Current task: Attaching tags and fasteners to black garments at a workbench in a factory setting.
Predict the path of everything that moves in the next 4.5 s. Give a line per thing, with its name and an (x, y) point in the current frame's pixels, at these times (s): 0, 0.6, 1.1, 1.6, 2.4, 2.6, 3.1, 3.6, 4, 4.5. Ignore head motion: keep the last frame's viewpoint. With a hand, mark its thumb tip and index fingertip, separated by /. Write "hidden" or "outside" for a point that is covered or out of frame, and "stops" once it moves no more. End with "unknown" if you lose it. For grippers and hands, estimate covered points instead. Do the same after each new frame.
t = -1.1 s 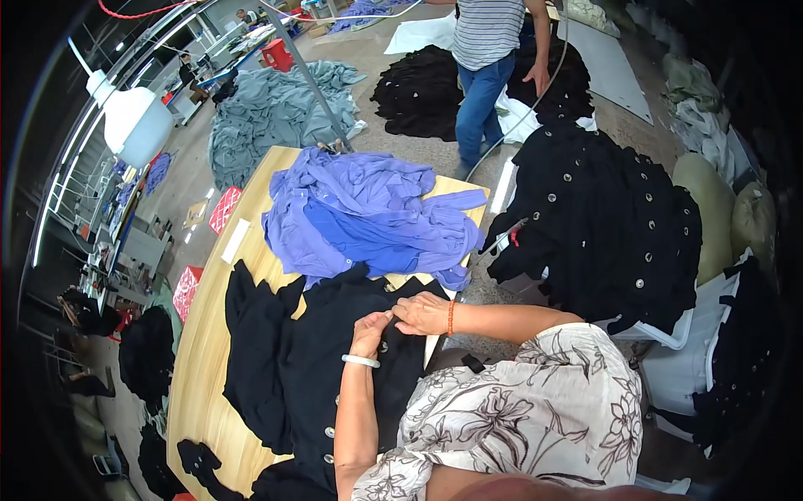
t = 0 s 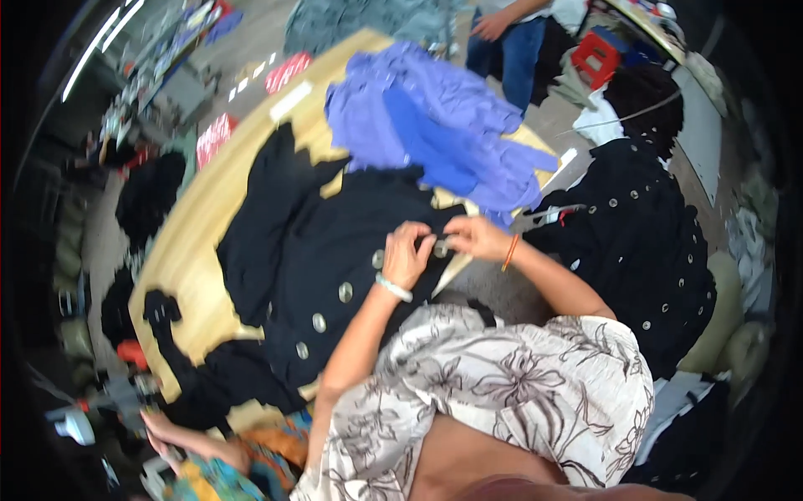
black garment with large buttons: (349, 261) (346, 277) (353, 255) (622, 217) (570, 237) stops
black garment with large buttons: hidden hidden hidden (367, 271) (367, 271) (367, 271) (350, 291) (340, 302) (335, 315) (346, 301)
left hand: (432, 238)/(426, 233) (321, 352)/(292, 345) (311, 368)/(311, 367) (365, 313)/(355, 284) (370, 301)/(358, 271) (352, 323)/(322, 297) (304, 376)/(293, 368) (309, 387)/(307, 381) (324, 394)/(321, 388) (333, 389)/(327, 383)
right hand: (449, 243)/(446, 242) (416, 226)/(411, 219) (329, 318)/(286, 275) (590, 262)/(595, 231) (626, 187)/(636, 175) (486, 227)/(483, 209) (391, 309)/(368, 290) (411, 292)/(403, 288) (468, 206)/(458, 202) (421, 243)/(399, 233)

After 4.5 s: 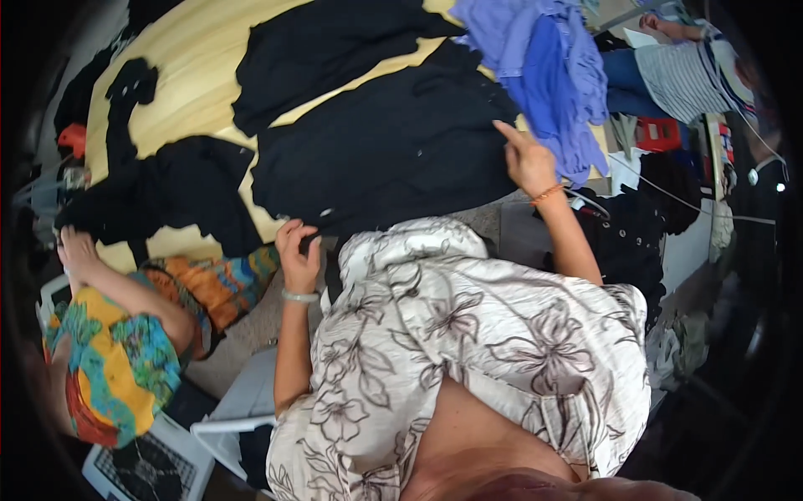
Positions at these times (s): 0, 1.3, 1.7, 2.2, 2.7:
black garment with large buttons: (383, 150) (384, 143) (395, 135) (384, 145) (384, 148)
left hand: (315, 242)/(312, 232) (274, 185)/(270, 166) (266, 179)/(271, 157) (268, 161)/(270, 139) (297, 183)/(283, 164)
right hand: (509, 146)/(498, 124) (454, 77)/(453, 71) (525, 66)/(517, 85) (478, 139)/(475, 132) (457, 93)/(458, 83)

